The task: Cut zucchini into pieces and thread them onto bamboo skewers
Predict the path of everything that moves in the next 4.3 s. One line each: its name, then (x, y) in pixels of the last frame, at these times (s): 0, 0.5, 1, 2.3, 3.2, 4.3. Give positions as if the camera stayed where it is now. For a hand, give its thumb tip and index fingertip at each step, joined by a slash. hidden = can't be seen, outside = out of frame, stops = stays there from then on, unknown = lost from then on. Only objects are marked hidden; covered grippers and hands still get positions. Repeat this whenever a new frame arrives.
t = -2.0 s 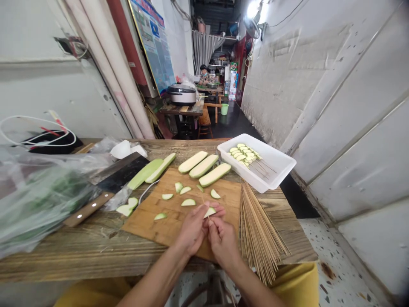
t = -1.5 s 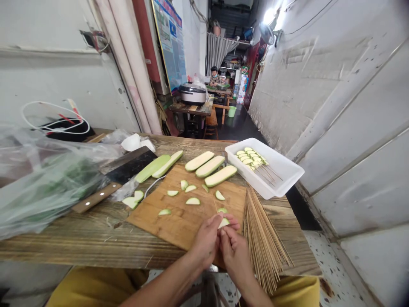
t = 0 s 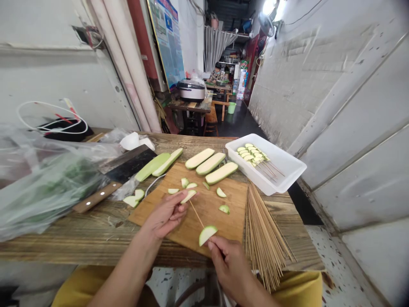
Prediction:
bamboo skewer: (199, 219) (201, 219) (202, 217) (203, 213) (204, 215) (207, 213)
half-moon zucchini slice: (207, 235) (210, 235) (209, 232) (207, 223) (208, 227) (210, 221)
half-moon zucchini slice: (189, 196) (190, 197) (193, 195) (199, 193) (198, 194) (205, 199)
left hand: (189, 194)/(194, 188) (193, 194)/(197, 192) (195, 190)/(194, 189) (197, 192)/(197, 189) (197, 190)/(203, 187) (203, 193)/(210, 195)
right hand: (211, 243)/(203, 251) (212, 244)/(207, 255) (211, 241)/(206, 254) (209, 232)/(206, 247) (209, 236)/(211, 253) (211, 229)/(207, 241)

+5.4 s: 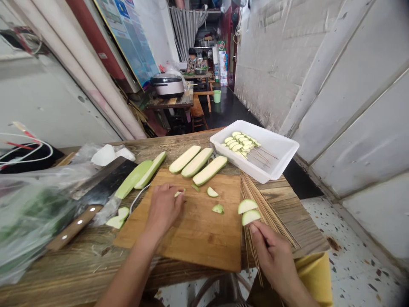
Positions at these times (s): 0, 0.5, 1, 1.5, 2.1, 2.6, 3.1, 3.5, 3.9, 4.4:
bamboo skewer: (256, 252) (265, 255) (227, 248) (219, 237) (225, 228) (225, 226) (227, 237) (225, 236) (224, 235) (225, 242)
half-moon zucchini slice: (251, 217) (258, 223) (223, 237) (215, 228) (222, 219) (222, 217) (220, 225) (218, 226) (217, 227) (218, 234)
half-moon zucchini slice: (247, 206) (254, 212) (218, 227) (212, 220) (218, 210) (219, 208) (216, 217) (214, 217) (213, 219) (212, 227)
small zucchini slice: (212, 192) (215, 194) (193, 206) stops
left hand: (186, 193)/(186, 191) (214, 198)/(220, 199) (160, 219)/(169, 208) (123, 288)/(122, 270) (119, 292)/(124, 267) (128, 283)/(126, 264) (129, 282)/(123, 267) (128, 284)/(121, 269) (123, 289)/(120, 271) (163, 234)/(163, 223)
right hand: (253, 229)/(246, 227) (261, 237)/(252, 239) (223, 248)/(220, 252) (216, 239)/(218, 243) (219, 235)/(220, 226) (221, 233)/(222, 224) (218, 241)/(219, 232) (217, 241)/(217, 231) (217, 240)/(217, 231) (223, 241)/(223, 254)

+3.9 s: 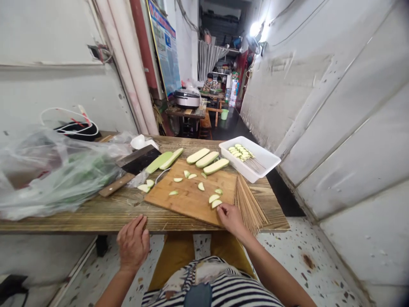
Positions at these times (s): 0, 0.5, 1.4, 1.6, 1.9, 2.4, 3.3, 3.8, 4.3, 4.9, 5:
bamboo skewer: (220, 209) (221, 209) (230, 184) (228, 187) stops
half-moon zucchini slice: (216, 204) (216, 206) (228, 179) stops
half-moon zucchini slice: (213, 198) (214, 201) (228, 175) stops
green zucchini end piece: (219, 191) (219, 191) (219, 191) (219, 191) (207, 191) hidden hidden hidden hidden hidden hidden
zucchini half: (216, 166) (216, 166) (220, 162) (209, 158) (130, 198) (118, 228) hidden hidden (126, 234) (197, 198) (195, 198)
cleaver with wooden handle: (135, 165) (135, 165) (135, 165) (135, 165) (135, 165) (135, 165) (135, 165) (140, 158) (178, 129) (235, 181) (234, 180)
small clear plastic bag: (138, 179) (138, 179) (138, 179) (138, 179) (138, 179) (138, 179) (138, 179) (134, 172) (137, 167) stops
left hand: (146, 230)/(148, 216) (182, 197)/(182, 190) (220, 165)/(217, 159) (209, 164)/(204, 156) (136, 190)/(137, 185) (119, 221)/(121, 215) unknown
right hand: (215, 210)/(216, 206) (220, 208)/(218, 218) (229, 185)/(230, 184) (224, 190)/(223, 189) (206, 194)/(207, 189) (184, 174)/(185, 170) (98, 181)/(100, 183) (115, 174)/(117, 177) (174, 159)/(179, 161) (241, 192)/(240, 198) (241, 192)/(241, 199)

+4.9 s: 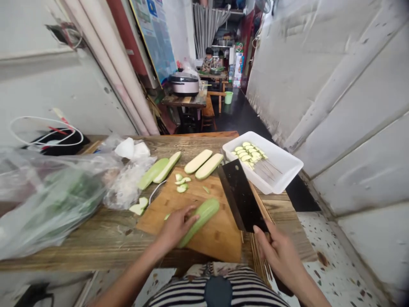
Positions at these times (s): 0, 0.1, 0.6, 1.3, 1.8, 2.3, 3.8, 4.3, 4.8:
zucchini half: (199, 222) (196, 222) (196, 222) (197, 225) (198, 224) (203, 210) (205, 216) (205, 215) (205, 213)
cleaver with wooden handle: (245, 202) (243, 201) (246, 205) (231, 216) (227, 216) (256, 200) (226, 215) (226, 212) (224, 211)
left hand: (196, 215)/(196, 210) (183, 214)/(184, 206) (166, 215)/(167, 213) (204, 214)/(214, 209) (203, 217)/(210, 213) (227, 221)/(238, 217) (203, 218)/(207, 220) (203, 219)/(205, 221) (202, 218)/(208, 216)
right hand: (255, 229)/(253, 233) (255, 229)/(255, 235) (257, 232)/(258, 240) (261, 251)/(255, 249) (254, 256)/(251, 247) (281, 239)/(275, 234) (251, 251)/(246, 250) (252, 249)/(247, 251) (239, 248)/(241, 244)

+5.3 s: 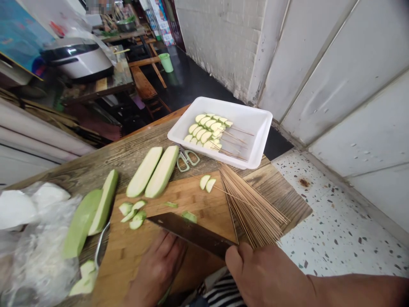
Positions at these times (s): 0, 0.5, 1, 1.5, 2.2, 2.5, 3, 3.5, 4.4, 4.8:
cleaver with wooden handle: (195, 235) (195, 243) (195, 241) (193, 241) (192, 247) (193, 245) (195, 242) (192, 252) (192, 250) (194, 245)
left hand: (180, 245)/(187, 238) (180, 248)/(179, 258) (181, 248)/(185, 247) (182, 247)/(184, 248) (179, 249)/(179, 259) (180, 248)/(181, 252) (176, 251)/(183, 245) (176, 255)/(178, 262) unknown
right hand: (238, 262)/(237, 266) (239, 266)/(239, 273) (231, 266)/(235, 269) (229, 269)/(230, 271) (235, 271)/(238, 281) (233, 272)/(236, 277) (226, 274)/(231, 274) (229, 273)/(236, 285) (231, 277)/(237, 288) (233, 282)/(230, 278)

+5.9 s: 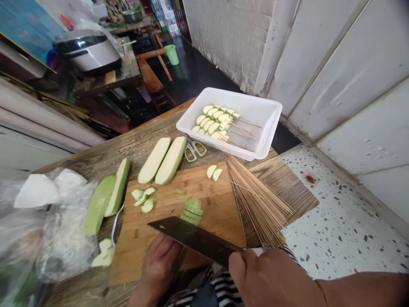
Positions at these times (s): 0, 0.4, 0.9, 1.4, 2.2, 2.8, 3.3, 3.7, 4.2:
cleaver with wooden handle: (199, 240) (199, 232) (196, 245) (196, 244) (200, 237) (194, 249) (194, 241) (194, 242) (190, 254)
left hand: (183, 241)/(186, 245) (184, 238)/(190, 235) (181, 243)/(183, 250) (182, 244)/(186, 250) (179, 244)/(186, 238) (179, 249)/(181, 256) (180, 246)/(184, 243) (177, 249)/(184, 243) (179, 252)/(182, 250)
right hand: (238, 266)/(242, 275) (241, 275)/(234, 263) (237, 269)/(241, 278) (235, 270)/(240, 279) (237, 273)/(236, 269) (234, 276)/(240, 285) (240, 287)/(232, 276) (235, 280)/(234, 277) (229, 289)/(234, 293)

